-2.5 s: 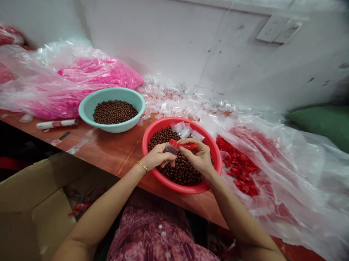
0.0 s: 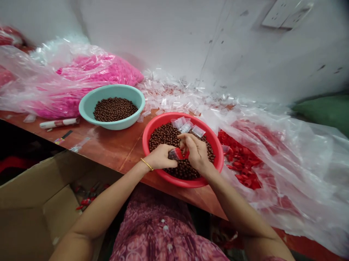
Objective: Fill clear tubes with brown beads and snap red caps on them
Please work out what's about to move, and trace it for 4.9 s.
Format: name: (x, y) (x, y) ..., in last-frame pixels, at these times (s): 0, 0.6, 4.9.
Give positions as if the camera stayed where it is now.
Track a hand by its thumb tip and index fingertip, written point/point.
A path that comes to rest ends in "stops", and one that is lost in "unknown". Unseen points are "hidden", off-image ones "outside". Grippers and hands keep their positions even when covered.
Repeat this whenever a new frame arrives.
left hand: (175, 164)/(171, 160) (174, 164)/(171, 163) (196, 99)/(191, 103)
right hand: (187, 138)/(176, 138) (186, 129)/(166, 125) (191, 98)/(187, 101)

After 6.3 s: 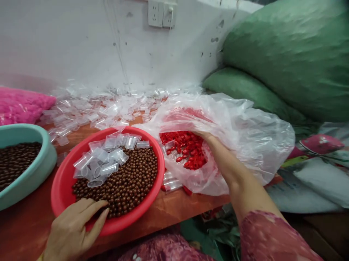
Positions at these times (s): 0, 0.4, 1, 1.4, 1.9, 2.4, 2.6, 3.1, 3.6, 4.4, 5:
clear plastic tube: (143, 145) (143, 145) (145, 146) (142, 148) (133, 155) (123, 162) (119, 170) (114, 171) (118, 172) (116, 178) (126, 186)
red cap: hidden hidden hidden hidden hidden (180, 158) (165, 154) (126, 160) (120, 164) (115, 174) (124, 186)
left hand: (107, 213)/(107, 203) (110, 207)/(112, 201) (137, 152)/(141, 150) (139, 153)/(140, 146) (122, 176)/(124, 175) (127, 170)/(125, 161) (123, 178)/(122, 166) (120, 179)/(120, 168) (123, 181)/(122, 170) (122, 184)/(122, 178) (132, 193)/(126, 195)

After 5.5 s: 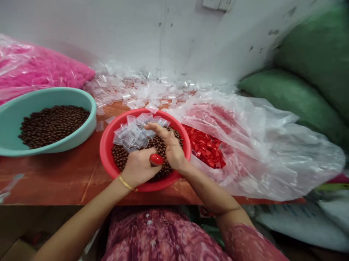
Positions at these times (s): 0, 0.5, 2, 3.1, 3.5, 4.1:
red cap: hidden hidden (183, 135) (171, 138) (155, 138) (152, 146)
right hand: (167, 133)/(149, 125) (195, 143)/(196, 145) (180, 135)/(177, 137) (176, 140)/(177, 138) (163, 142)/(155, 133) (160, 153)/(148, 142)

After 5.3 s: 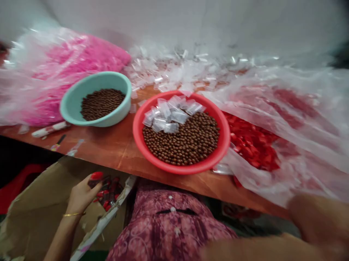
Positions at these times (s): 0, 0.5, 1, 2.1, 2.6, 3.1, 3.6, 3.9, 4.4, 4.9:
clear plastic tube: hidden hidden (163, 122) (167, 140) (168, 140) (166, 141) (177, 139) (177, 134) (161, 145) (165, 138)
red cap: hidden hidden hidden hidden hidden hidden (222, 133) (191, 137) (215, 124) (215, 125)
left hand: (101, 183)/(100, 181) (118, 151)/(117, 143) (159, 128)/(161, 130) (163, 144)/(166, 141) (169, 146)/(174, 130) (164, 143)/(168, 140) (176, 142)/(178, 138) (177, 138)/(179, 132) (157, 145)/(158, 146) (176, 140)/(177, 139)

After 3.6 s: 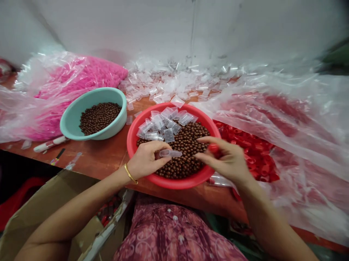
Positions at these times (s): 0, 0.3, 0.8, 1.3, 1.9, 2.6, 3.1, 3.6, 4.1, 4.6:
clear plastic tube: (170, 154) (169, 149) (156, 159) (159, 152) (162, 142) (154, 147) (154, 146) (158, 147) (158, 146) (165, 153)
red cap: (213, 148) (184, 152) (206, 139) (207, 139) (202, 139) (179, 147) (184, 149) (175, 130) (187, 124) (178, 136)
left hand: (169, 157)/(171, 152) (169, 154)/(171, 147) (152, 159)/(153, 159) (172, 153)/(173, 152) (169, 150)/(166, 140) (156, 153)/(159, 142) (160, 152)/(159, 142) (164, 153)/(162, 142) (164, 153)/(164, 144) (174, 162)/(174, 153)
right hand: (199, 152)/(200, 144) (174, 153)/(171, 153) (195, 139)/(193, 138) (195, 140)/(193, 140) (191, 140)/(191, 142) (182, 148)/(182, 149) (187, 150)/(187, 153) (164, 138)/(166, 139) (172, 128)/(173, 132) (181, 119)/(176, 132)

